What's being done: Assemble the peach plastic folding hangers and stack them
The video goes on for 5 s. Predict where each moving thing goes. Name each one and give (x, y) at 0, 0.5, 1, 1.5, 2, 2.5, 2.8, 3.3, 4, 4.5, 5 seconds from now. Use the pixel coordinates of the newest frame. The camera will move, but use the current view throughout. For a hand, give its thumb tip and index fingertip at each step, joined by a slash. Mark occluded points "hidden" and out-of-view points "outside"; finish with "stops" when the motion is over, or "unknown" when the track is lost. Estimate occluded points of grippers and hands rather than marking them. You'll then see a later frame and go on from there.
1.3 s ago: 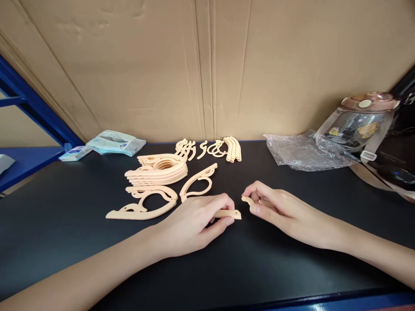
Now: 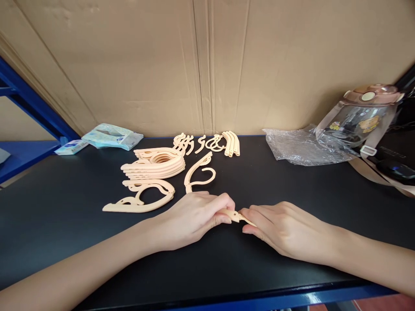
peach plastic folding hanger: (193, 188) (195, 190) (199, 191) (201, 188) (214, 206) (213, 202) (214, 204) (227, 199) (248, 211) (240, 218) (212, 218)
small peach plastic hook piece: (248, 221) (248, 225) (247, 227) (256, 234) (248, 205) (241, 182) (236, 193) hidden hidden hidden hidden
left hand: (230, 214)/(225, 220) (231, 218)/(232, 217) (235, 223)/(235, 221) (239, 225)/(234, 215) (218, 189)/(219, 189) (211, 187)/(217, 184) (212, 187)/(218, 179) (203, 191)/(229, 181) (222, 211)/(240, 184) (233, 242)/(239, 186) (203, 239)/(220, 193)
right hand: (246, 229)/(248, 228) (242, 247)/(251, 229) (240, 251)/(250, 228) (242, 248)/(247, 231) (254, 215)/(250, 216) (251, 205)/(249, 207) (258, 218)/(234, 195) (277, 195)/(238, 192) (259, 184)/(252, 166) (253, 202)/(237, 192) (262, 187)/(251, 183)

